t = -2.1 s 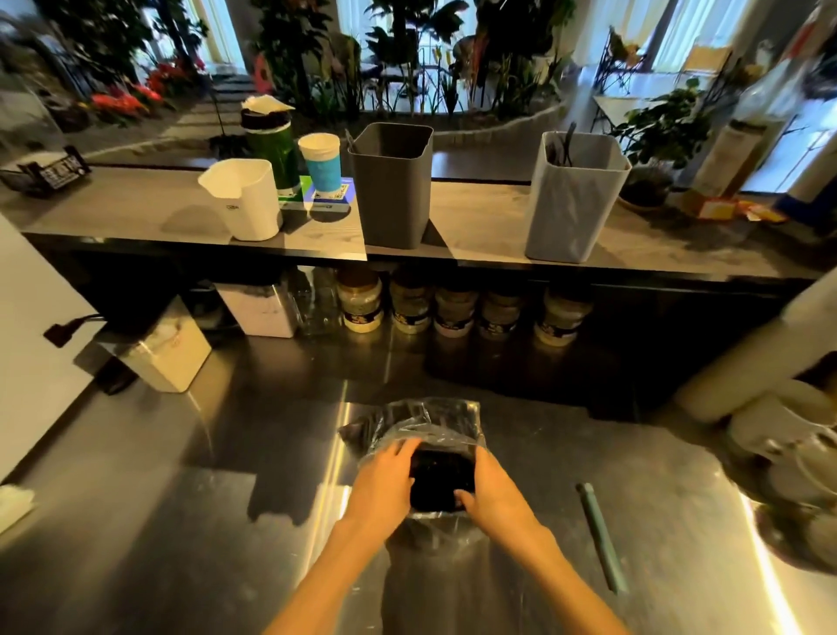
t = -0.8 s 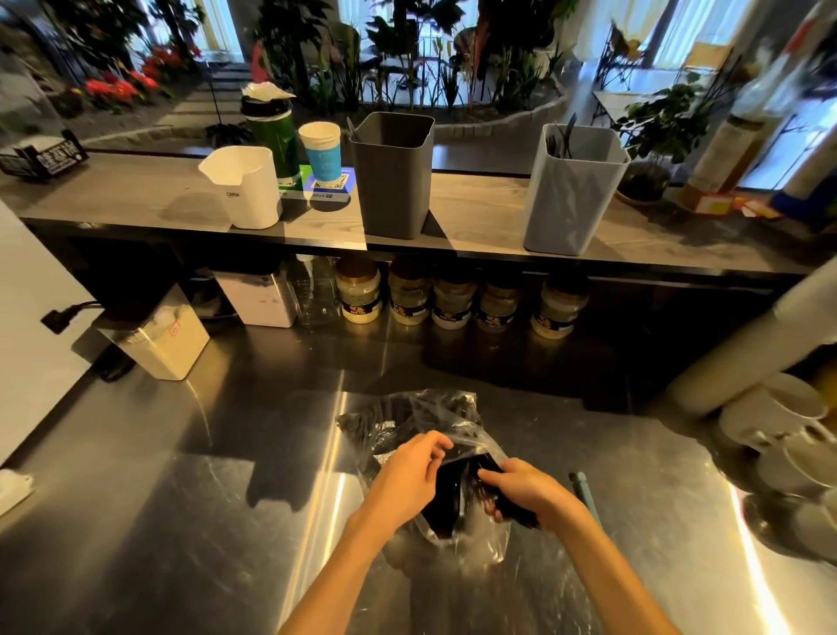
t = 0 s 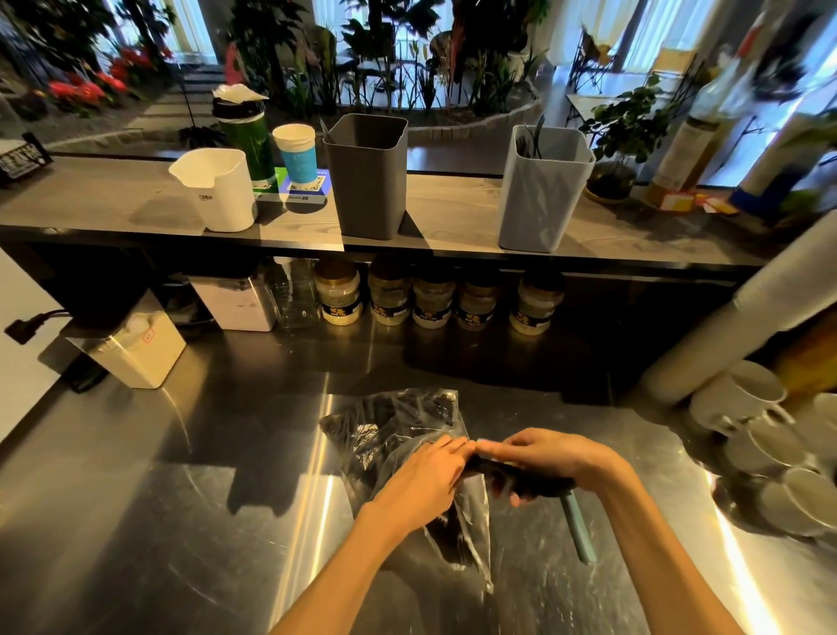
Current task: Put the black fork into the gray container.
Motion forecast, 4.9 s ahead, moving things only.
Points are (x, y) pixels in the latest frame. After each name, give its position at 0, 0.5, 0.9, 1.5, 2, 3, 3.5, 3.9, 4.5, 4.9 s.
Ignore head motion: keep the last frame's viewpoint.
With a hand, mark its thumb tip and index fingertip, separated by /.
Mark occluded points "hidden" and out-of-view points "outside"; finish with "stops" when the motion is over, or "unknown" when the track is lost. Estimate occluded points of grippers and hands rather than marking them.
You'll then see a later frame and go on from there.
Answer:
bunch of black plastic forks: (517, 475) (470, 437) (465, 433) (473, 428) (480, 421) (541, 238) (612, 54) (555, 140) (566, 150) (573, 156)
left hand: (460, 466)/(480, 440) (465, 456)/(476, 462) (461, 447)/(482, 434) (469, 449)/(484, 452) (478, 440)/(483, 449) (489, 275)/(506, 277) (507, 114)/(523, 105) (515, 131)/(538, 114) (481, 158)/(494, 147) (442, 401)/(449, 426)
right hand: (476, 443)/(491, 482) (503, 385)/(482, 385) (495, 394)/(489, 381) (481, 382)/(472, 376) (475, 362)/(469, 371) (548, 158)/(540, 184) outside/(601, 18) (536, 119)/(563, 89) (556, 139)/(557, 131) (475, 430)/(465, 436)

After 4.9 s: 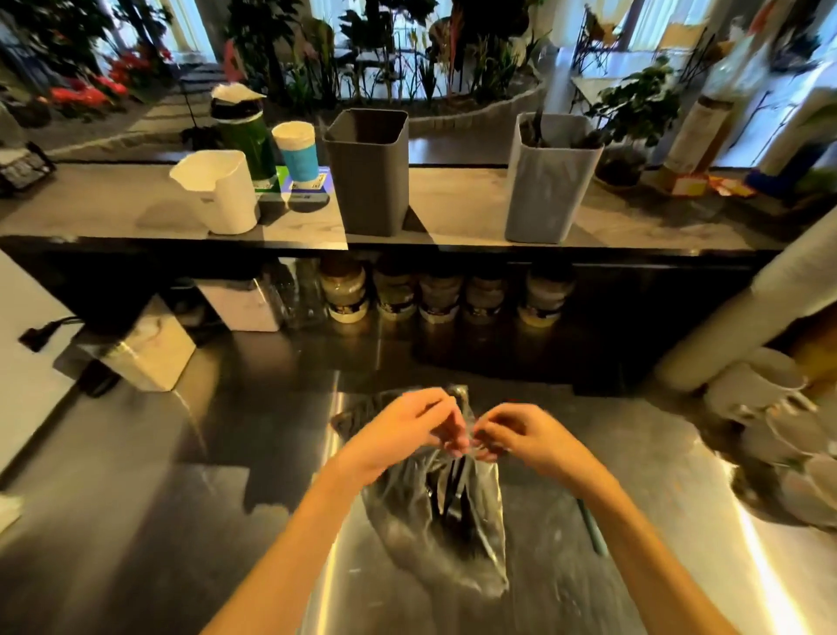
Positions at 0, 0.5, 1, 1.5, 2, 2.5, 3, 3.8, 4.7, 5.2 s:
clear plastic bag of cutlery: (432, 487) (417, 455) (416, 468) (422, 475) stops
bunch of black plastic forks: hidden (461, 496) (469, 512) (524, 535) (492, 472) (493, 458) (489, 457) (490, 450) (512, 411) (497, 385)
left hand: (451, 402)/(459, 427) (426, 480)/(439, 455) (428, 463)/(439, 449) (467, 511)/(487, 489) (465, 504)/(469, 495) (492, 491)/(511, 501) (479, 482)/(498, 485) (478, 469)/(491, 473) (443, 428)/(488, 454) (462, 406)/(489, 408)
right hand: (485, 429)/(476, 435) (444, 510)/(467, 505) (465, 510)/(465, 505) (485, 523)/(481, 542) (530, 430)/(516, 459) (520, 432)/(517, 415) (522, 432)/(518, 410) (512, 425)/(505, 415) (532, 340)/(512, 367) (483, 333)/(488, 361)

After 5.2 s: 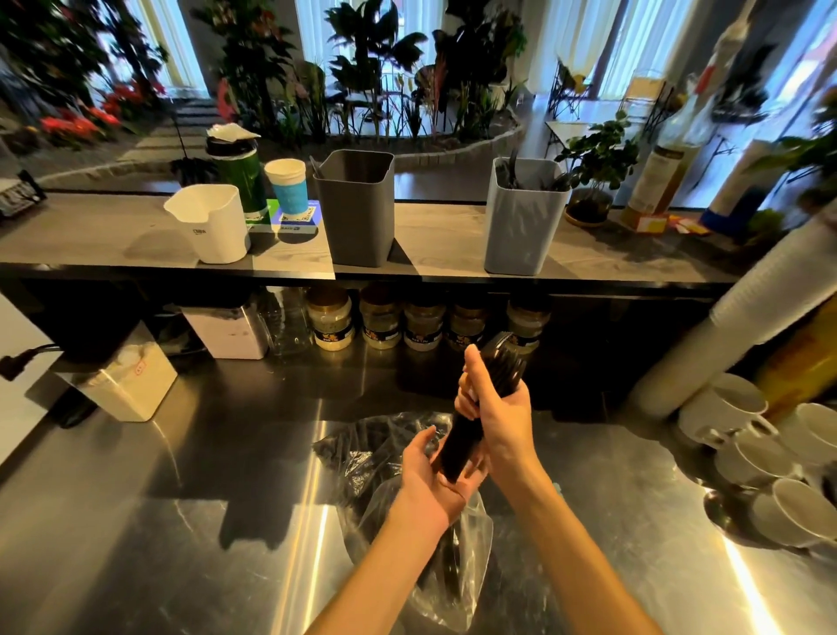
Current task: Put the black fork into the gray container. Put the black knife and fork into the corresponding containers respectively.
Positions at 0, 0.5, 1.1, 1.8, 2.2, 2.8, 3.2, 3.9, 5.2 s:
clear plastic bag of cutlery: (405, 498) (405, 498) (405, 498) (405, 498) (405, 498) (405, 498) (406, 480) (405, 488) (416, 485)
bunch of black plastic forks: (479, 406) (507, 331) (588, 91) (531, 173) hidden hidden hidden hidden hidden
bunch of black plastic forks: hidden hidden hidden hidden hidden hidden (432, 532) (487, 551) (463, 480)
left hand: (445, 427)/(471, 428) (470, 337)/(493, 335) (486, 147)/(511, 146) (501, 147)/(518, 140) (466, 203)/(483, 205) (424, 523)/(438, 539) (406, 520)/(412, 504) (436, 520)/(446, 494) (446, 492)/(476, 504)
right hand: (464, 355)/(468, 382) (501, 267)/(503, 277) (589, 16)/(589, 42) (530, 123)/(535, 130) (552, 185)/(547, 182) (442, 545)/(445, 553) (410, 538)/(438, 526) (468, 528)/(467, 548) (485, 455)/(480, 439)

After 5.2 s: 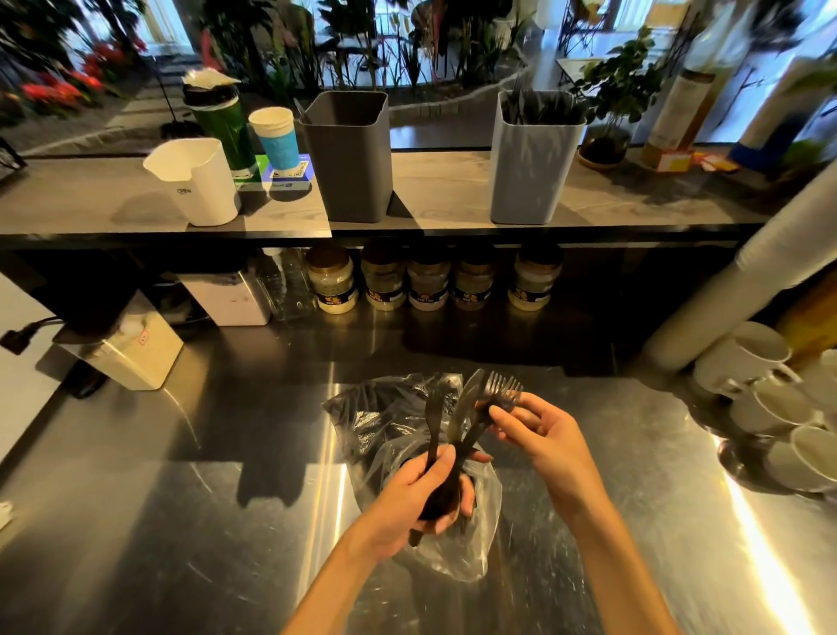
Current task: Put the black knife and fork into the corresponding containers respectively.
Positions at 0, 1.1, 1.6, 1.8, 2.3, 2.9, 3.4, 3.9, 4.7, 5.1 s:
clear plastic bag of cutlery: (413, 458) (413, 458) (413, 458) (413, 458) (413, 458) (413, 458) (413, 458) (413, 458) (399, 437) (400, 453)
bunch of black plastic forks: (471, 439) (482, 383) (514, 266) (554, 140) (582, 19) hidden hidden hidden hidden hidden
black plastic knife: (434, 439) (444, 360) (447, 248) (466, 156) (472, 40) (442, 27) (347, 97) hidden hidden hidden
bunch of black plastic knives: hidden hidden hidden hidden hidden hidden hidden hidden (450, 492) (477, 481)
left hand: (453, 451)/(484, 461) (439, 368)/(452, 385) (448, 261)/(464, 274) (464, 166)/(480, 185) (483, 20)/(489, 50) (447, 10)/(465, 60) (321, 64)/(339, 53) (389, 341)/(393, 348) (411, 465)/(423, 453) (418, 461)/(430, 447)
right hand: (493, 413)/(488, 398) (449, 347)/(452, 349) (525, 203)/(501, 215) (578, 44)/(552, 75) outside outside (351, 47)/(357, 43) (418, 324)/(412, 334) (445, 506)/(479, 474) (484, 485)/(484, 487)

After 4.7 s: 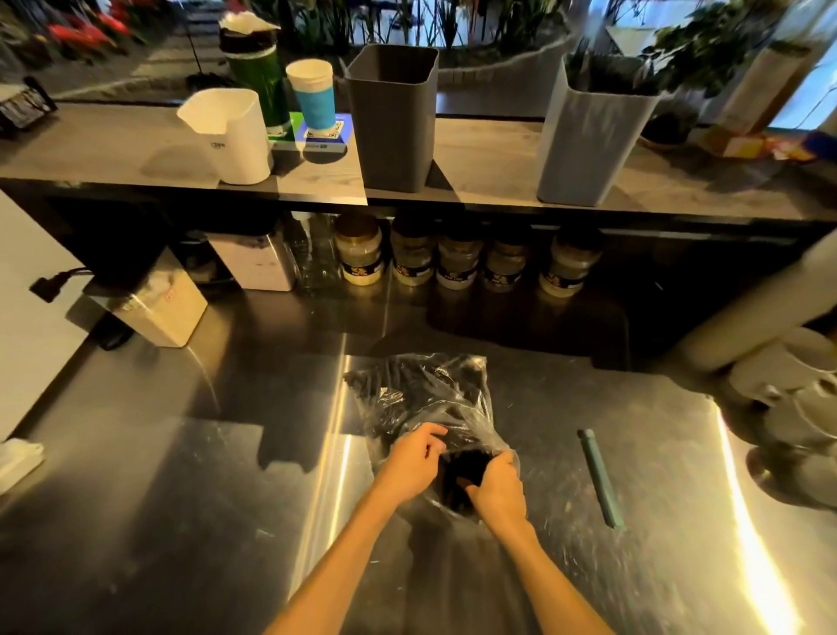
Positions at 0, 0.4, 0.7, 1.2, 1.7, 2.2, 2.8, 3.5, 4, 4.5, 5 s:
clear plastic bag of cutlery: (432, 419) (435, 437) (433, 440) (440, 460) stops
bunch of black plastic knives: (468, 474) (498, 467) (514, 477) (497, 448) (481, 432) (489, 437) (555, 407) (532, 459) (471, 434) (496, 415) (505, 357)
black plastic fork: hidden hidden hidden hidden (460, 392) (463, 404) (435, 406) (387, 391) (419, 408) (447, 389) (408, 396)
left hand: (433, 445)/(445, 434) (442, 442)/(454, 429) (482, 496)/(509, 438) (485, 473)/(506, 449) (490, 418)/(509, 445) (495, 420)/(517, 431) (462, 406)/(480, 431) (409, 382)/(431, 383) (433, 386)/(459, 399) (457, 399)/(475, 411) (408, 388)/(445, 402)
right hand: (463, 487)/(498, 459) (506, 471)/(504, 473) (529, 486)/(527, 504) (519, 422)/(519, 441) (508, 407)/(499, 398) (518, 402)/(511, 399) (573, 370)/(549, 364) (496, 408)/(494, 421) (448, 419)/(450, 430) (467, 371)/(462, 384) (518, 306)/(501, 327)

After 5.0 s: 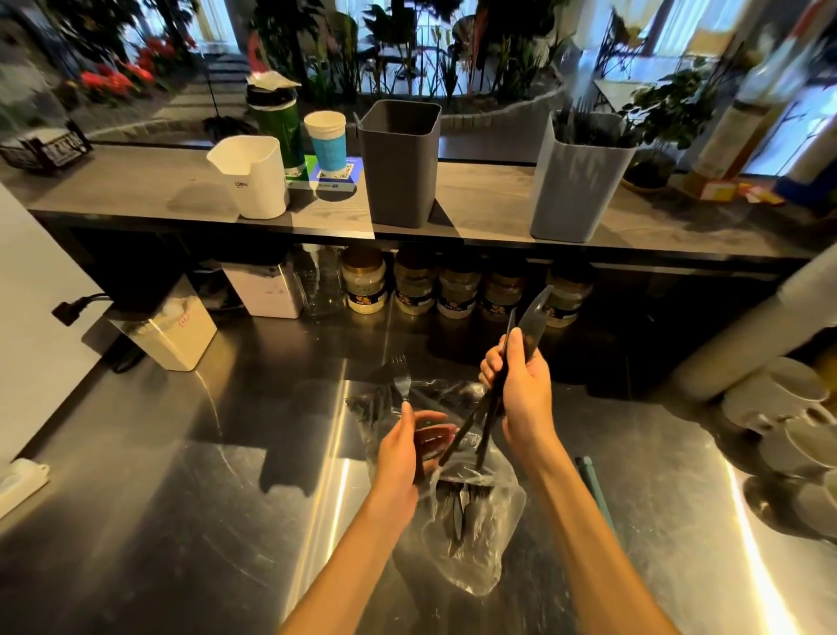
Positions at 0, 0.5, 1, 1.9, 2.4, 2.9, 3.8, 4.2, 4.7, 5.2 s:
clear plastic bag of cutlery: (445, 478) (445, 478) (445, 478) (445, 478) (445, 478) (445, 478) (445, 478) (445, 478) (430, 438) (434, 445)
bunch of black plastic knives: (502, 380) (488, 364) (460, 339) (440, 174) (416, 92) (413, 103) (408, 122) stops
black plastic fork: (409, 416) (426, 422) (401, 378) (335, 220) (320, 124) (452, 85) hidden hidden hidden hidden
left hand: (410, 408)/(445, 423) (425, 399)/(453, 398) (402, 366)/(430, 360) (331, 212)/(362, 220) (325, 116)/(356, 134) (460, 96)/(471, 92) (544, 179)/(547, 177) (470, 476)/(474, 491) (415, 464)/(426, 434) (392, 466)/(415, 450)
right hand: (513, 331)/(498, 350) (495, 305)/(478, 329) (433, 275)/(426, 306) (426, 45)/(416, 97) outside/(378, 19) (465, 17)/(464, 11) (598, 155)/(600, 151) (489, 503)/(479, 508) (470, 498)/(438, 446) (452, 491)/(422, 464)

